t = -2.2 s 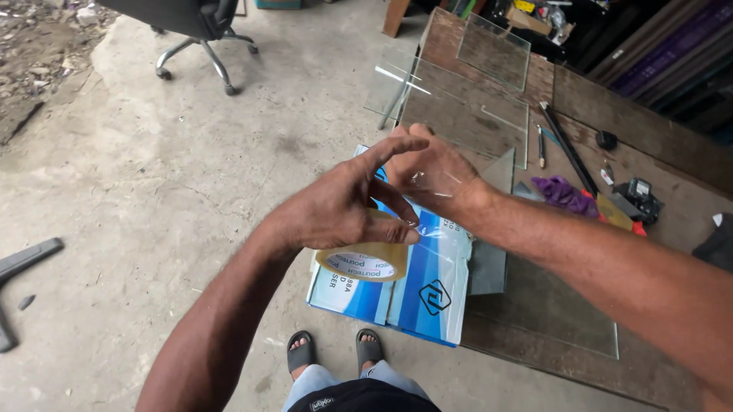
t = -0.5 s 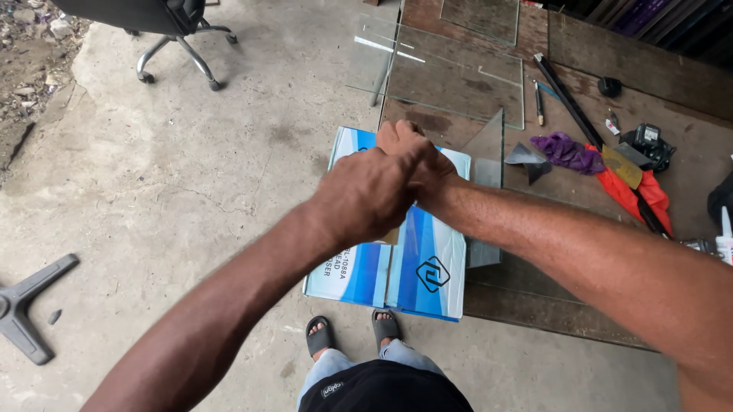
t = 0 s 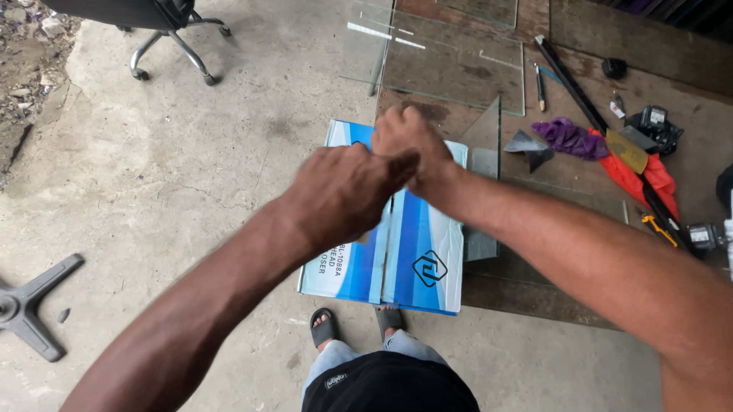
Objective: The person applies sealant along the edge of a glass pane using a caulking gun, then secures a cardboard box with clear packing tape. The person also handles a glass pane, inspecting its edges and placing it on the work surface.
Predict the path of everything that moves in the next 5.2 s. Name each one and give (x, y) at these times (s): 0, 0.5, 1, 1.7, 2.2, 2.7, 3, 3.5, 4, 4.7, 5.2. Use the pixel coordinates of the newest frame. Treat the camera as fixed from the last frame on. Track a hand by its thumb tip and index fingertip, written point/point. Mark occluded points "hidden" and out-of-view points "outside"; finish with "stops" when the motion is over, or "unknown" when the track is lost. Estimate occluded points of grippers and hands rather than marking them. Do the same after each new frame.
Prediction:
roll of clear packing tape: (360, 235) (277, 206) (285, 191) (279, 192) (284, 196) (285, 194) (286, 192) (286, 196) stops
left hand: (382, 186)/(387, 173) (302, 184)/(305, 178) (309, 171)/(310, 168) (335, 185)/(311, 177) (347, 184)/(313, 180) (360, 180)/(320, 167) (360, 181)/(316, 167) (356, 180)/(318, 170) (351, 179)/(307, 173) (352, 182)/(306, 177) (347, 185)/(305, 173)
right hand: (402, 172)/(393, 147) (402, 134)/(401, 143) (417, 142)/(420, 150) (410, 128)/(419, 139) (402, 115)/(414, 126) (393, 114)/(411, 125) (403, 119)/(411, 119) (408, 90)/(407, 96) (396, 176)/(379, 159) (393, 214)/(369, 196) (397, 220)/(375, 199)

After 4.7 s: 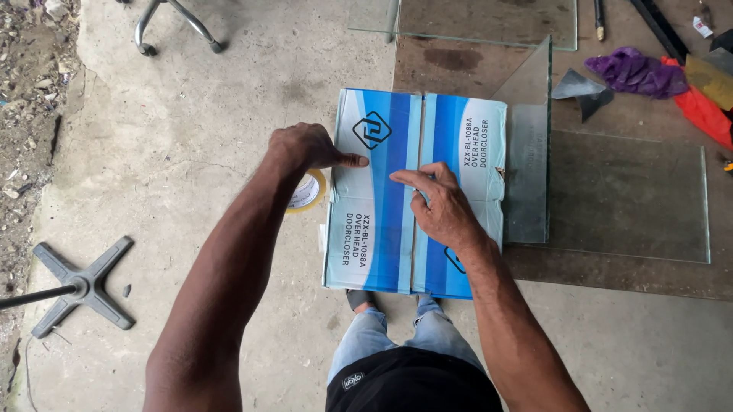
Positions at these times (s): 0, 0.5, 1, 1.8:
roll of clear packing tape: (301, 190) (300, 187) (272, 184) outside
left hand: (374, 164)/(324, 160) (369, 167)/(323, 154) (322, 139)/(296, 156) outside
right hand: (423, 196)/(395, 178) (428, 203)/(402, 182) (428, 209)/(411, 184) outside

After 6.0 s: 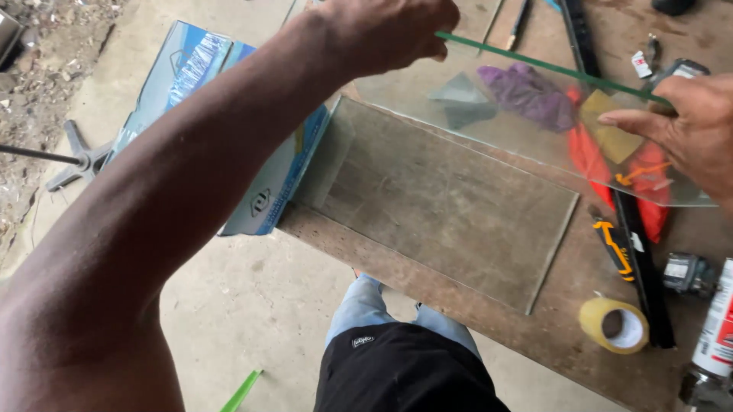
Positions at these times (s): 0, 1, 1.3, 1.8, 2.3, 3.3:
long green-edged glass pane: (533, 112) (458, 102) (457, 102) (457, 104) (458, 104) (453, 98)
left hand: (440, 46)/(435, 26) (399, 53)/(388, 38) (398, 56)/(388, 40) (398, 59)/(388, 41) (399, 57)/(385, 41) (391, 60)/(361, 46)
right hand: (610, 119)/(686, 128) (531, 121)/(588, 125) (526, 122)/(580, 125) (527, 126)/(579, 130) (526, 125)/(575, 130) (504, 118)/(551, 115)

